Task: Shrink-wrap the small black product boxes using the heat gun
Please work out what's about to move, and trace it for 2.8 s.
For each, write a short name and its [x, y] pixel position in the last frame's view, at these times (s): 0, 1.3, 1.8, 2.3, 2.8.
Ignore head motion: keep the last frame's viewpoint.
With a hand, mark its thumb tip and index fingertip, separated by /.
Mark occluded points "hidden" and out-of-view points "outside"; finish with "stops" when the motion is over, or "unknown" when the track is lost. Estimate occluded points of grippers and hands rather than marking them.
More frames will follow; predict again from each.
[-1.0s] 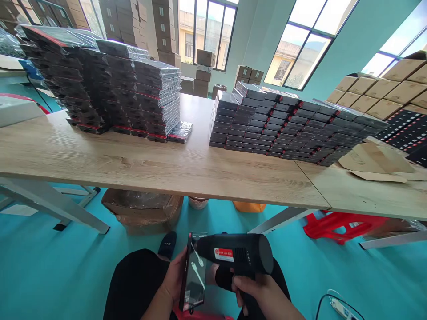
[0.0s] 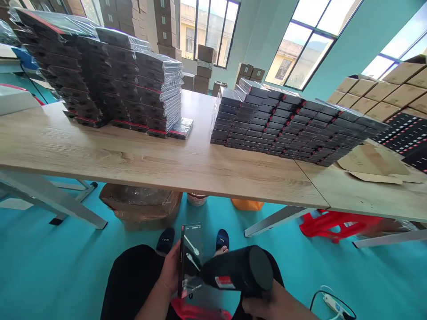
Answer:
black heat gun: [239, 273] [247, 271] [236, 266] [229, 253] [237, 269]
left hand: [187, 240]/[195, 240] [178, 238]/[187, 233] [184, 240]/[195, 239] [189, 242]/[197, 239] [186, 239]/[195, 239]
right hand: [246, 301]/[248, 305] [240, 294]/[242, 308] [241, 294]/[241, 297] [225, 280]/[220, 285] [243, 301]/[243, 298]

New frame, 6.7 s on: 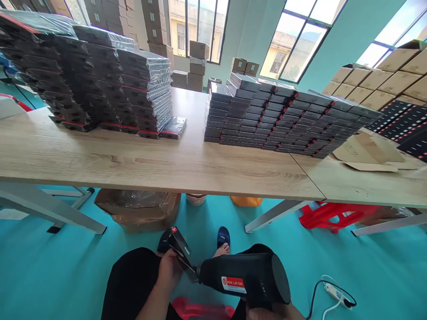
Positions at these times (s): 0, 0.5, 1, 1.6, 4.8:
small black cable box: [181, 252] [192, 265] [191, 267] [186, 263] [178, 254]
black heat gun: hidden [241, 249] [235, 229] [226, 280] [231, 268]
left hand: [180, 253]/[179, 251] [188, 251]/[185, 252] [188, 247]/[188, 253] [185, 248]/[185, 248] [173, 242]/[178, 241]

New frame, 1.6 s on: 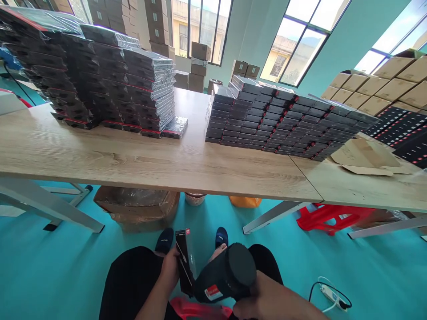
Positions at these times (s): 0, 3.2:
small black cable box: [185, 262] [177, 253]
black heat gun: [227, 277] [231, 266]
left hand: [185, 247]/[184, 247] [173, 241]/[178, 240]
right hand: [235, 307]/[229, 301] [233, 287]/[228, 292]

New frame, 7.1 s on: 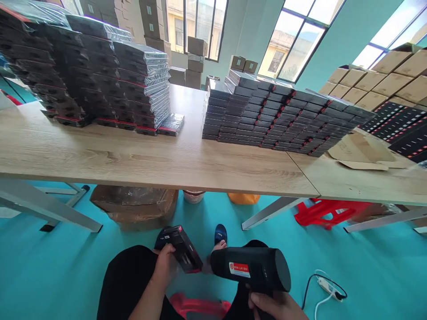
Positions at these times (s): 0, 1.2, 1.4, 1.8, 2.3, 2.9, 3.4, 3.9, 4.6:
small black cable box: [183, 250] [192, 245] [191, 246] [190, 247] [185, 246] [193, 246] [183, 245] [194, 244] [189, 248]
black heat gun: [252, 268] [260, 246] [263, 248] [244, 255] [231, 257] [246, 258] [227, 258] [247, 252] [245, 239]
left hand: [178, 249]/[180, 243] [187, 254]/[190, 241] unknown
right hand: [253, 282]/[248, 283] [260, 256]/[254, 261] [264, 258]/[258, 265] [246, 272]/[240, 272] [232, 276]/[228, 272] [240, 276]/[237, 277] [232, 277]/[229, 278] [240, 269]/[237, 271] [243, 257]/[238, 259]

